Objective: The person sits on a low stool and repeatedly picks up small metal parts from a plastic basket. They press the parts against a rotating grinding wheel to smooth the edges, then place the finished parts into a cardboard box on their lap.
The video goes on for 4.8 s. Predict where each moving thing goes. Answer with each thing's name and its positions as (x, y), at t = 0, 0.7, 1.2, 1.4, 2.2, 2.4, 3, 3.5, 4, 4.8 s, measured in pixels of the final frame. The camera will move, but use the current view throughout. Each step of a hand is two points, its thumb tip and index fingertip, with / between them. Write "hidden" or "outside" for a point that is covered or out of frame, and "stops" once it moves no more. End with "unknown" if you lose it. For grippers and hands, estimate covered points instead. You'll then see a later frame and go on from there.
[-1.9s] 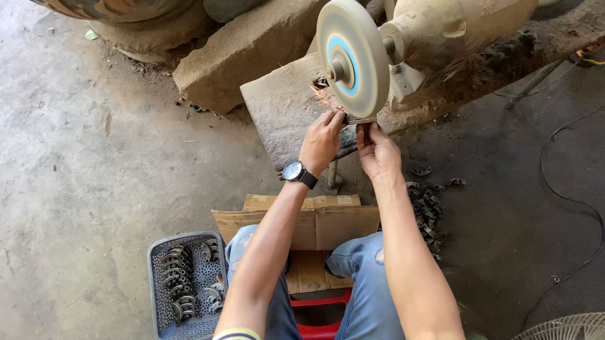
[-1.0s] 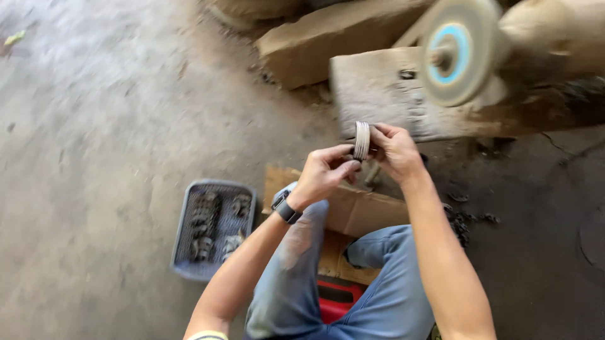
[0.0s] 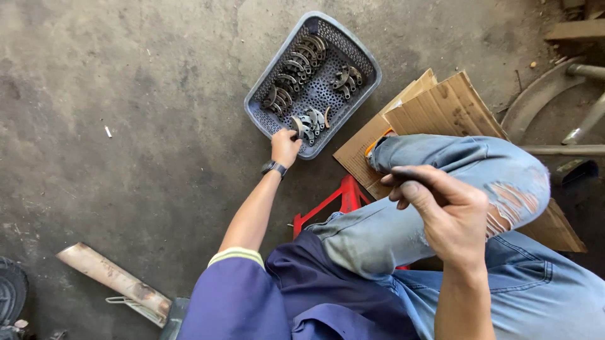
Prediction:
curved metal clutch shoe: (298, 127) (306, 113) hidden hidden hidden hidden hidden hidden hidden (458, 171)
curved metal clutch shoe: hidden hidden hidden hidden (512, 210) (512, 215) (542, 236) outside outside outside
left hand: (300, 140)/(296, 135) (303, 121)/(305, 120) (431, 89)/(442, 69) outside outside (600, 310)/outside outside outside outside outside
right hand: (405, 183)/(398, 171) (423, 176)/(415, 166) outside outside (486, 230)/(494, 236) (510, 212)/(514, 227) (535, 240)/(553, 237) outside outside outside

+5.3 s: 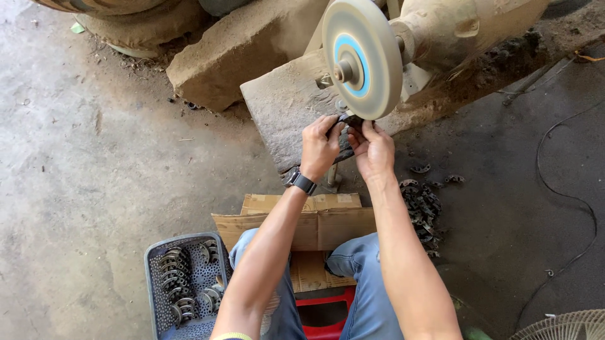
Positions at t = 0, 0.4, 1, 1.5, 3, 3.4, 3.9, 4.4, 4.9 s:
curved metal clutch shoe: (351, 119) (350, 119) (350, 117) (347, 117) (335, 117) (337, 123) (335, 118) (329, 122) (353, 122)
left hand: (341, 124)/(340, 117) (345, 126)/(344, 118) (346, 129)/(343, 121) (344, 126)/(341, 120) (321, 134)/(320, 127) (330, 138)/(329, 134) (325, 136)/(322, 133) (315, 136)/(314, 128) (345, 128)/(343, 124)
right hand: (368, 119)/(360, 115) (371, 117)/(364, 113) (370, 113)/(364, 109) (369, 113)/(362, 108) (347, 120)/(341, 115) (353, 119)/(348, 113) (348, 119)/(343, 115) (341, 126)/(335, 123) (371, 124)/(363, 121)

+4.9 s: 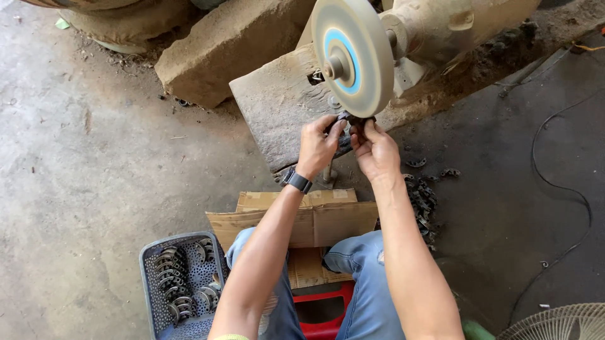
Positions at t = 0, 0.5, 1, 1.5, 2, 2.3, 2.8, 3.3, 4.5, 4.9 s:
curved metal clutch shoe: (352, 118) (352, 116) (360, 115) (362, 117) (354, 120) (359, 116) (338, 115) (345, 121) (331, 117) (331, 113)
left hand: (343, 123)/(342, 119) (347, 117)/(345, 113) (352, 119)/(350, 111) (351, 122)/(349, 116) (342, 129)/(341, 119) (348, 118)/(345, 114) (331, 131)/(330, 127) (324, 129)/(327, 119) (317, 134)/(316, 126) (318, 133)/(316, 131)
right hand: (370, 119)/(362, 116) (374, 117)/(364, 112) (380, 115)/(370, 113) (380, 116)/(369, 113) (371, 123)/(363, 119) (375, 119)/(367, 118) (355, 114)/(349, 111) (359, 123)/(351, 119) (345, 121)/(341, 117) (344, 117)/(341, 112)

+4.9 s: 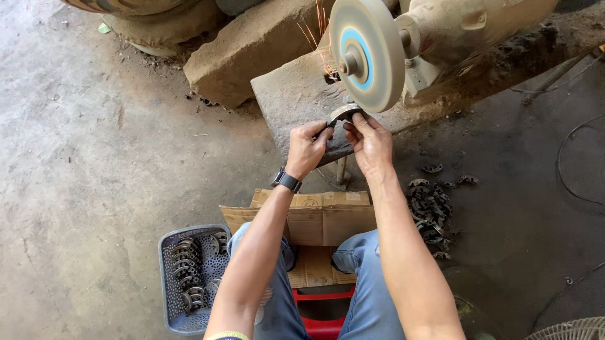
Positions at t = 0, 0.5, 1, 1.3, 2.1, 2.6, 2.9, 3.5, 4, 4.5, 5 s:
curved metal clutch shoe: (344, 110) (342, 112) (354, 118) (360, 116) (280, 153) (148, 289) (195, 289) (204, 269) (196, 272) (200, 270) (201, 266)
left hand: (330, 130)/(329, 128) (331, 129)/(328, 126) (338, 128)/(338, 121) (348, 122)/(348, 114) (271, 185)/(281, 167) (164, 300)/(161, 291) (204, 299)/(199, 295) (210, 277)/(211, 274) (203, 271)/(193, 271) (203, 274)/(191, 272) (210, 267)/(193, 265)
right hand: (357, 116)/(355, 111) (357, 115)/(356, 110) (368, 125)/(363, 118) (376, 121)/(370, 116) (291, 138)/(284, 143) (167, 263)/(163, 256) (178, 282)/(173, 274) (196, 268)/(189, 259) (197, 266)/(191, 256) stops

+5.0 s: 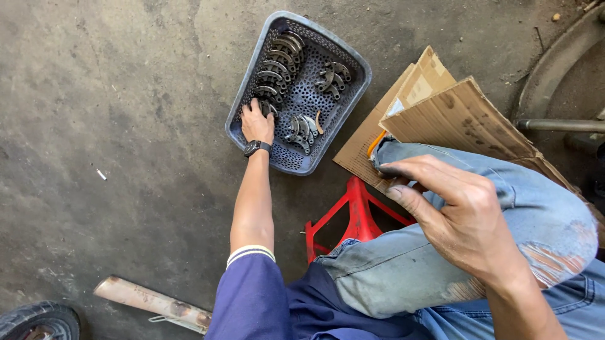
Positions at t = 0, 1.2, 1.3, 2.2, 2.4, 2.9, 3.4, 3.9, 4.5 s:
curved metal clutch shoe: hidden hidden hidden (534, 232) outside outside outside outside outside
left hand: (272, 115)/(255, 98) outside outside outside outside outside outside outside outside
right hand: (393, 193)/(392, 167) outside (568, 265)/(555, 264) (530, 235)/(530, 234) outside outside outside outside outside

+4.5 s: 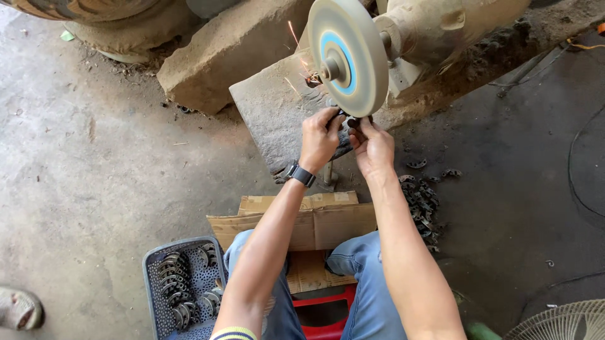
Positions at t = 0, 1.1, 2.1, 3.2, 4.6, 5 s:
curved metal clutch shoe: (349, 116) (354, 117) (334, 115) (337, 120) (329, 119) (328, 117)
left hand: (342, 117)/(340, 111) (345, 121)/(343, 115) (319, 127)/(318, 119) (329, 135)/(327, 130) (317, 135)/(315, 131) (319, 133)/(317, 126)
right hand: (365, 116)/(358, 115) (370, 117)/(363, 114) (347, 118)/(342, 114) (352, 119)/(350, 113) (344, 120)/(340, 116) (343, 118)/(339, 114)

